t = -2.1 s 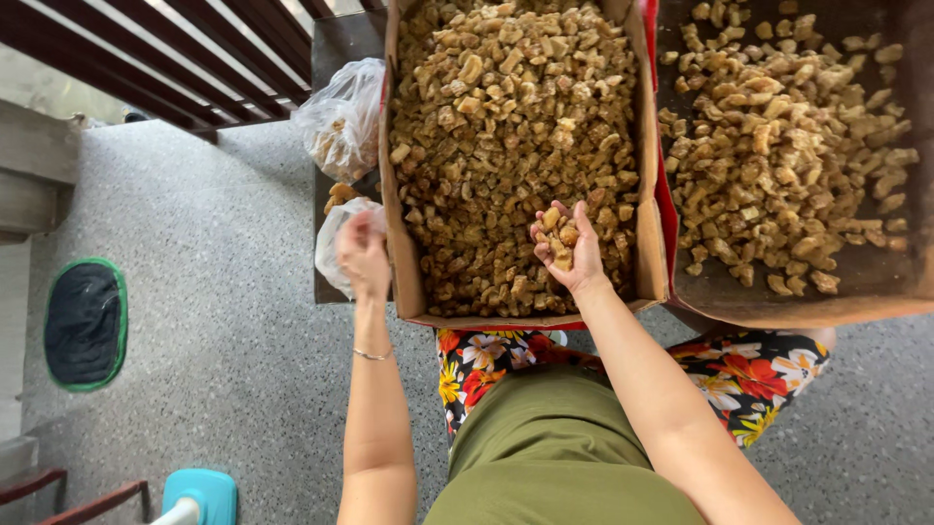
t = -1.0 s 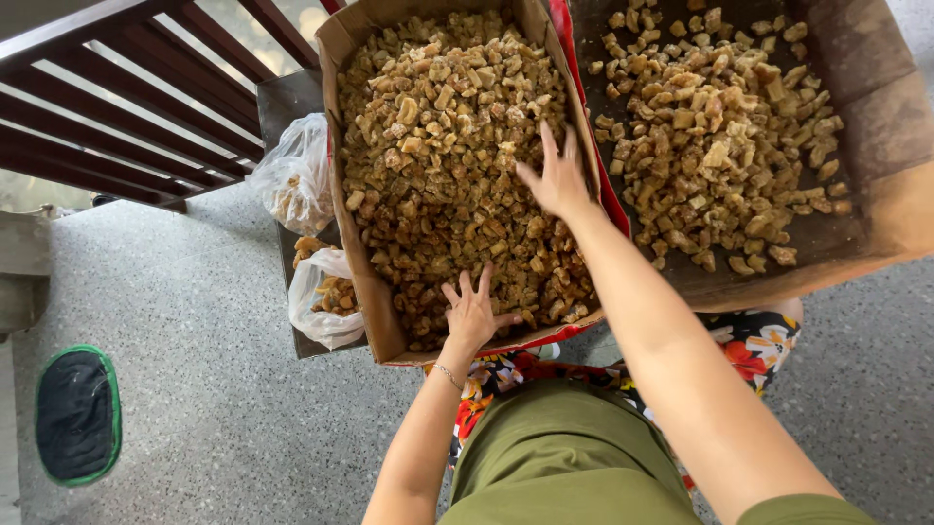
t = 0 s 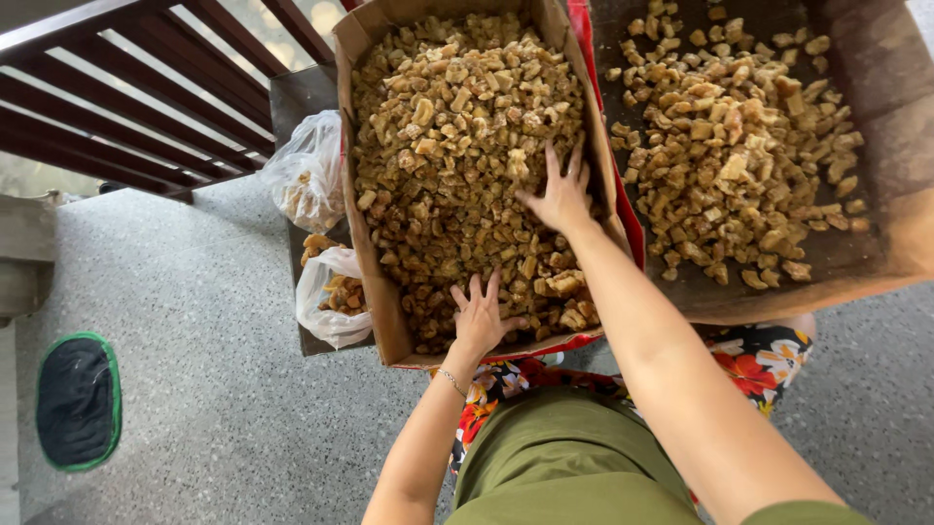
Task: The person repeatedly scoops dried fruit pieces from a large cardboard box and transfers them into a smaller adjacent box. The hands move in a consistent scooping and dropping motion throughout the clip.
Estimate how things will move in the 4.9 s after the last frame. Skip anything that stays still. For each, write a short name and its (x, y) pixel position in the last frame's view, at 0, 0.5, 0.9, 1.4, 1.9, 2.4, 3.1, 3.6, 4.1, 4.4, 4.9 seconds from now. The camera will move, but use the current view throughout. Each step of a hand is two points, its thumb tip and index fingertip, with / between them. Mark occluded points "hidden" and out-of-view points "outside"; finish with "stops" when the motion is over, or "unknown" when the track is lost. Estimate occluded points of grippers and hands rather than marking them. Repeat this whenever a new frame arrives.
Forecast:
clump of dried fruit: hidden hidden hidden (485, 253) (472, 251) (464, 254) (472, 250) (500, 251) hidden hidden hidden
pale dried fruit piece: hidden hidden hidden hidden hidden hidden hidden (501, 250) (355, 260) hidden hidden
handful of dried fruit pieces: hidden hidden hidden hidden hidden hidden hidden hidden (499, 259) (507, 259) (523, 267)
left hand: (525, 325)/(495, 269) (445, 242)/(431, 218) (520, 236)/(505, 197) (461, 285)/(464, 249) (479, 265)/(458, 238) (463, 265)/(452, 249) (456, 261)/(452, 246) (498, 261)/(493, 235) (366, 271)/(358, 270) (338, 292)/(315, 289) (477, 263)/(458, 233)
right hand: (516, 198)/(550, 142) (505, 273)/(481, 240) (554, 309)/(563, 235) (490, 281)/(483, 220) (496, 272)/(486, 240) (571, 249)/(559, 233) (557, 237)/(557, 229) (517, 243)/(506, 238) (508, 263)/(501, 232) (517, 246)/(509, 229) (540, 229)/(524, 230)

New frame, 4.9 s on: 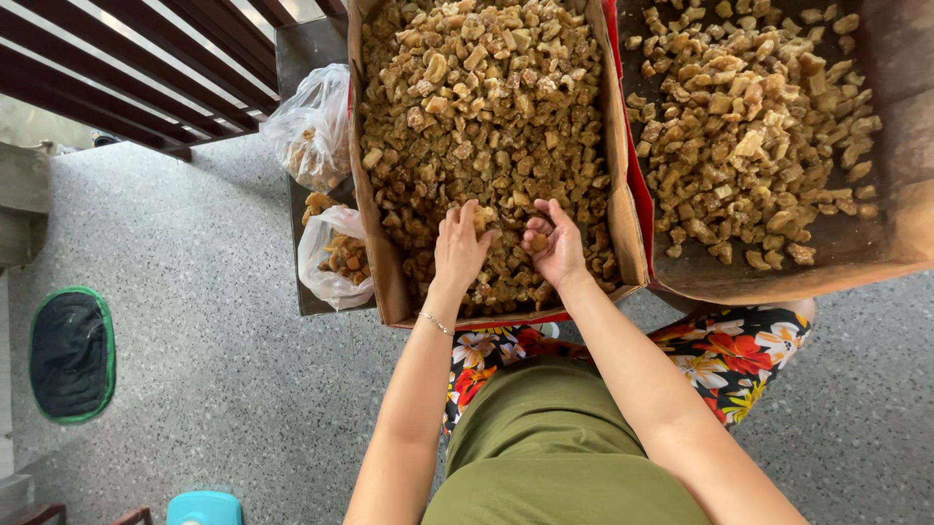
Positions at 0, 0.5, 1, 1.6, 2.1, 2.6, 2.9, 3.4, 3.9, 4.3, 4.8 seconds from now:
handful of dried fruit pieces: (536, 241) (502, 228) (505, 234) (511, 234) (507, 231) (496, 226) (507, 230) (509, 231) (509, 233) (527, 227) (520, 238)
left hand: (490, 232)/(473, 201) (493, 220)/(491, 211) (483, 223)/(498, 214) (488, 222)/(496, 220) (489, 230)/(488, 214) (490, 220)/(496, 212) (492, 227)/(494, 215) (510, 246)/(496, 225) (508, 259)/(492, 244) (517, 247)/(516, 225) (512, 228)/(516, 222)
right hand: (557, 202)/(540, 203) (517, 223)/(509, 214) (523, 221)/(512, 221) (532, 215)/(526, 211) (538, 228)/(534, 211) (516, 229)/(504, 225) (532, 223)/(518, 216) (515, 227)/(506, 218) (517, 222)/(506, 225) (541, 210)/(528, 219) (532, 215)/(510, 231)

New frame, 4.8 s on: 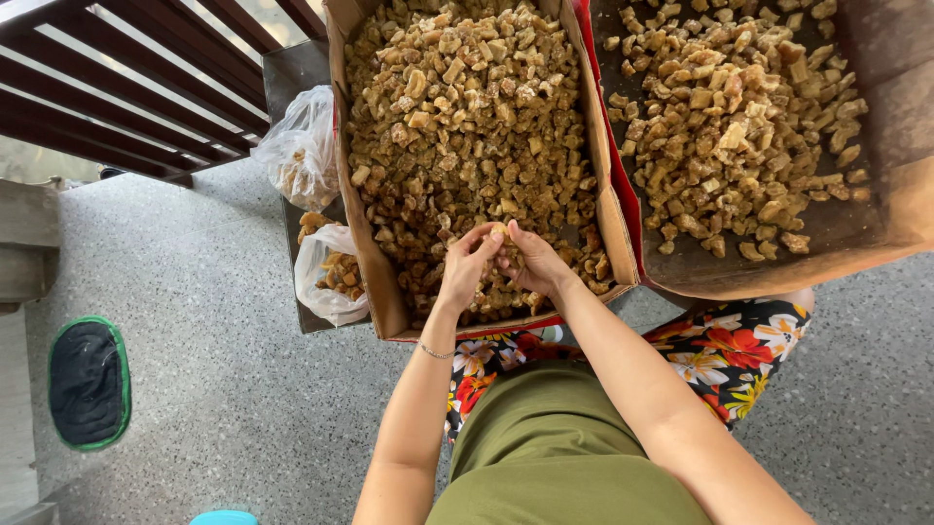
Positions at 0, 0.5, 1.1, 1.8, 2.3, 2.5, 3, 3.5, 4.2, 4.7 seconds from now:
handful of dried fruit pieces: (505, 244) (515, 234) (498, 240) (498, 244) (499, 244) (502, 240) (520, 239) (533, 235) (521, 239) (515, 241)
left hand: (496, 234)/(501, 228) (508, 239)/(502, 217) (490, 239)/(485, 217) (469, 225)/(480, 223) (475, 223)/(489, 231) (468, 226)/(484, 226) (494, 223)/(503, 205) (509, 273)/(492, 223) (507, 245)/(509, 205) (489, 208)/(488, 189)
right hand: (515, 221)/(495, 237) (561, 203)/(515, 207) (505, 226)/(493, 227) (509, 228)/(491, 217) (510, 225)/(496, 228) (521, 214)/(502, 223) (551, 205)/(515, 204) (540, 208)/(538, 200) (557, 201)/(514, 200) (550, 202)/(503, 203)

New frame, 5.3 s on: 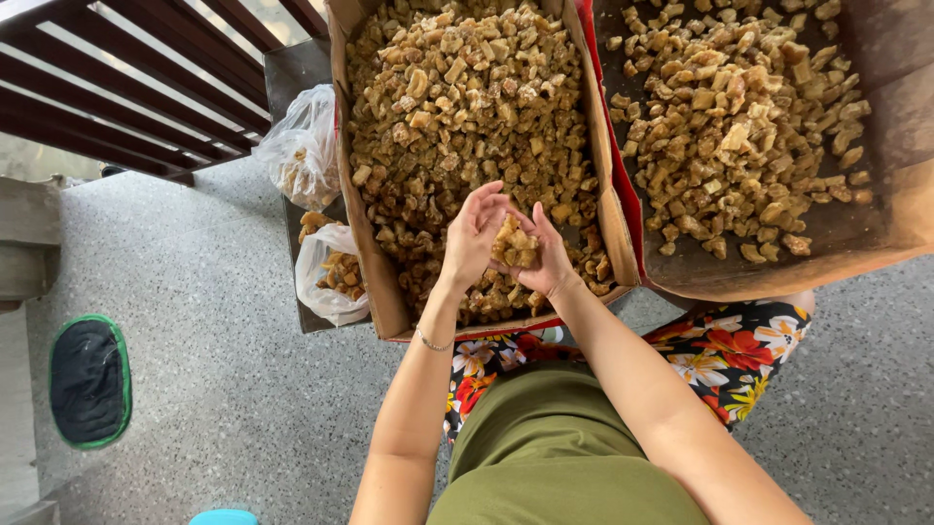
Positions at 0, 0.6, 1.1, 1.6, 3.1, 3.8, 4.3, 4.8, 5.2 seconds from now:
handful of dried fruit pieces: (515, 244) (511, 239) (522, 242) (567, 200) hidden hidden hidden hidden hidden
left hand: (501, 211)/(500, 184) (479, 225)/(486, 211) (503, 227)/(518, 207) (502, 256)/(472, 226) (495, 218)/(493, 185) (489, 216)/(498, 204) (499, 226)/(494, 205) (455, 215)/(467, 199) (485, 206)/(488, 184)
right hand: (541, 204)/(501, 206) (536, 205)/(501, 206) (544, 205)/(507, 209) (614, 162)/(568, 169) (545, 199)/(506, 200) (531, 198)/(499, 206) (522, 202)/(493, 219) (528, 208)/(500, 206) (535, 202)/(500, 203)

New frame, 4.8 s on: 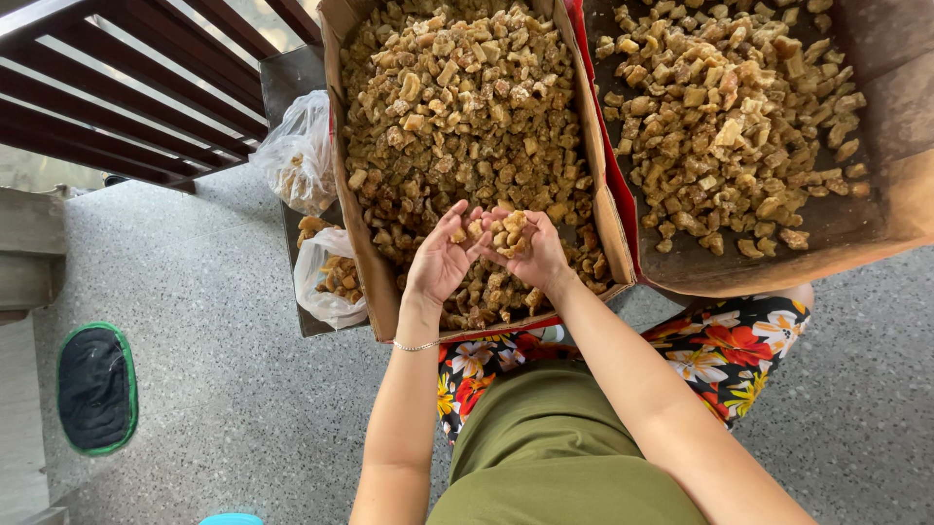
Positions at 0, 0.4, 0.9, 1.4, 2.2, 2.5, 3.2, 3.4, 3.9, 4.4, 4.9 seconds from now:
handful of dried fruit pieces: (509, 233) (512, 237) (539, 218) (518, 228) (520, 232) (525, 230) (518, 231) (514, 234) (520, 230) (760, 123) hidden
left hand: (452, 220)/(464, 204) (482, 210)/(485, 188) (518, 266)/(506, 223) (463, 237)/(459, 227) (499, 206)/(499, 186) (518, 238)/(520, 207) (486, 217)/(484, 196) (482, 207)/(482, 191) (454, 248)/(437, 227) (466, 252)/(444, 231) (458, 315)/(418, 255)
right hand: (525, 212)/(498, 210) (533, 205)/(497, 206) (576, 195)/(539, 188) (548, 196)/(510, 199) (543, 198)/(505, 195) (544, 201)/(510, 198) (537, 201)/(498, 197) (539, 203)/(500, 198) (548, 194)/(517, 197) (842, 82)/(787, 89) (576, 283)/(551, 224)

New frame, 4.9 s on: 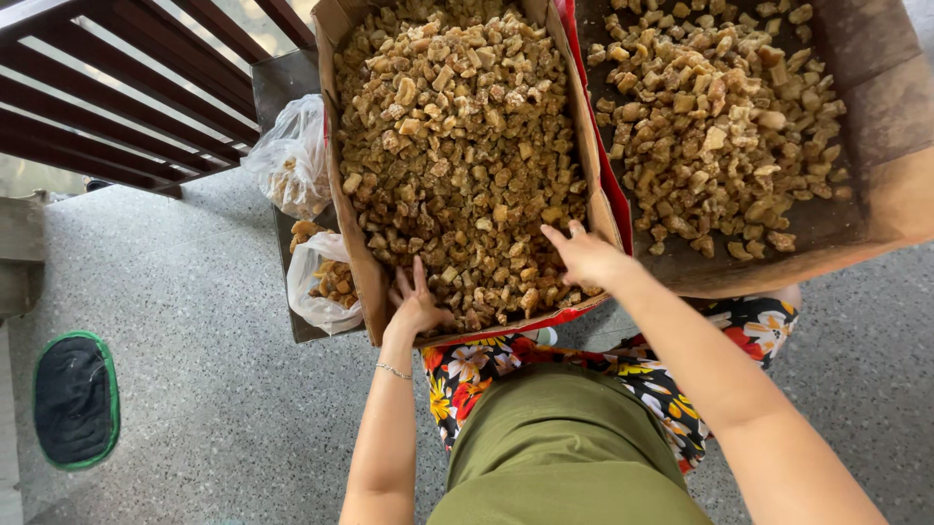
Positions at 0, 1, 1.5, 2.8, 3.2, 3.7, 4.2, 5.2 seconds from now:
handful of dried fruit pieces: hidden hidden hidden (459, 219) (485, 232) (501, 240) (493, 247) (507, 233)
left hand: (453, 317)/(412, 258) (456, 254)/(429, 226) (478, 270)/(458, 247) (458, 226)/(452, 225) (459, 240)/(452, 233) (479, 258)/(482, 226) (477, 245)/(477, 225) (459, 227)/(458, 214)
right hand: (570, 284)/(544, 226) (530, 238)/(508, 195) (511, 265)/(507, 242) (495, 267)/(485, 248) (507, 209)/(483, 210) (522, 210)/(484, 208) (503, 218)/(479, 220) (524, 208)/(503, 205)

